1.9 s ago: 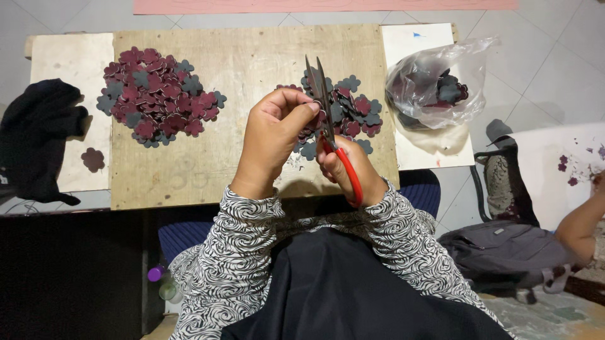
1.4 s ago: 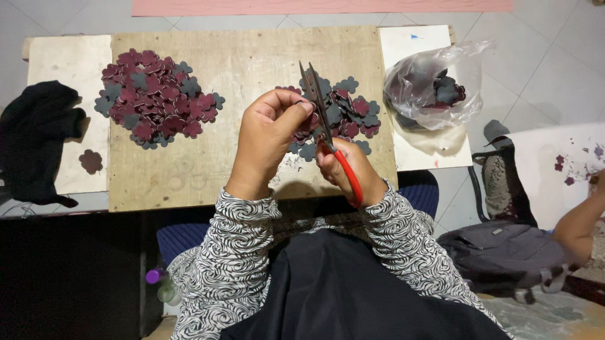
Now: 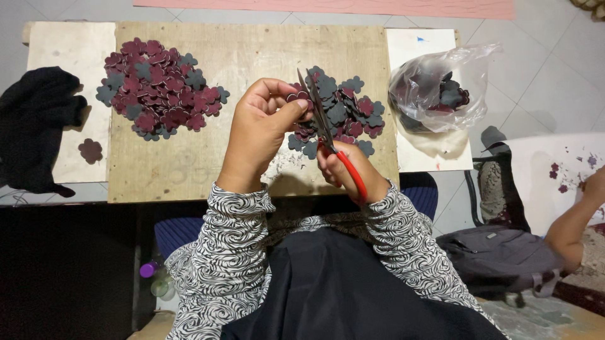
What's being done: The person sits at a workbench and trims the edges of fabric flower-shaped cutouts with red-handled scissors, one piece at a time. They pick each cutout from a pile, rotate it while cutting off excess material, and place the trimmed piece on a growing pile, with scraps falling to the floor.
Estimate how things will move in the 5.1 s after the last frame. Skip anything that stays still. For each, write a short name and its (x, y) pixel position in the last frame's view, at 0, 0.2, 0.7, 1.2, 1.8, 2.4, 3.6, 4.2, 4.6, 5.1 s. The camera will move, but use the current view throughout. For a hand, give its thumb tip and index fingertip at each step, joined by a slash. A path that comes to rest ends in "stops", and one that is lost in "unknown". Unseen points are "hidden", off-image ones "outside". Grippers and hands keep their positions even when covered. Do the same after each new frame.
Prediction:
maroon fabric flower cutout: (300, 103) (302, 106) (304, 107) (300, 103) (309, 107) (326, 119) (329, 123) (325, 122) stops
left hand: (302, 102)/(294, 92) (305, 105)/(294, 94) (306, 107)/(294, 91) (301, 104)/(291, 92) (309, 106)/(311, 99) (322, 120)/(324, 114) (324, 116)/(323, 114) (319, 112)/(319, 113) stops
right hand: (330, 157)/(325, 169) (333, 163)/(323, 169) (335, 162)/(327, 171) (335, 162)/(327, 170) (339, 162)/(316, 152) (336, 175)/(312, 155) (338, 170)/(321, 163) (336, 169)/(324, 164) (336, 174)/(322, 163) (336, 168)/(326, 166)

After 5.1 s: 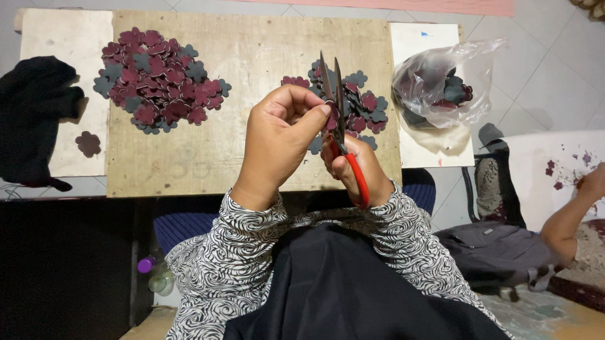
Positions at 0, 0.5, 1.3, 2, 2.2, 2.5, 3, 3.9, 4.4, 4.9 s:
red-handled scissors: (340, 141) (338, 140) (337, 140) (342, 136) (337, 139) (337, 140) (335, 140) (361, 119) stops
maroon fabric flower cutout: (328, 115) (323, 113) (323, 113) (306, 103) (309, 99) (309, 99) (311, 99) (309, 97) (322, 95) (301, 110)
left hand: (324, 109)/(322, 107) (318, 106)/(318, 103) (317, 108)/(317, 104) (313, 106)/(313, 93) (314, 101)/(314, 91) (314, 102)/(304, 84) (314, 102)/(300, 84) (304, 95)/(305, 88) (278, 76)/(319, 81) (299, 113)/(299, 106)
right hand: (340, 164)/(329, 162) (339, 161)/(330, 163) (341, 164)/(326, 162) (343, 154)/(329, 157) (340, 163)/(320, 155) (336, 167)/(322, 159) (334, 160)/(325, 162) (372, 135)/(340, 141) (366, 132)/(340, 142) (364, 122)/(341, 134)

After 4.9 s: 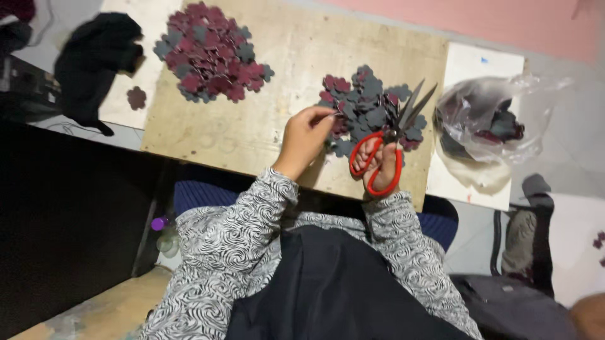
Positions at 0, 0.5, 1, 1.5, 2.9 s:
red-handled scissors: (392, 135) (395, 132) (401, 141) (437, 170) (426, 164)
maroon fabric flower cutout: (336, 113) (235, 73) hidden hidden hidden
left hand: (333, 116)/(335, 110) (245, 77)/(228, 57) (257, 77)/(230, 49) (327, 192)/(313, 120) (352, 146)/(348, 128)
right hand: (397, 140)/(370, 147) (395, 138)/(372, 148) (400, 150)/(377, 155) (438, 175)/(410, 172) (414, 161)/(400, 167)

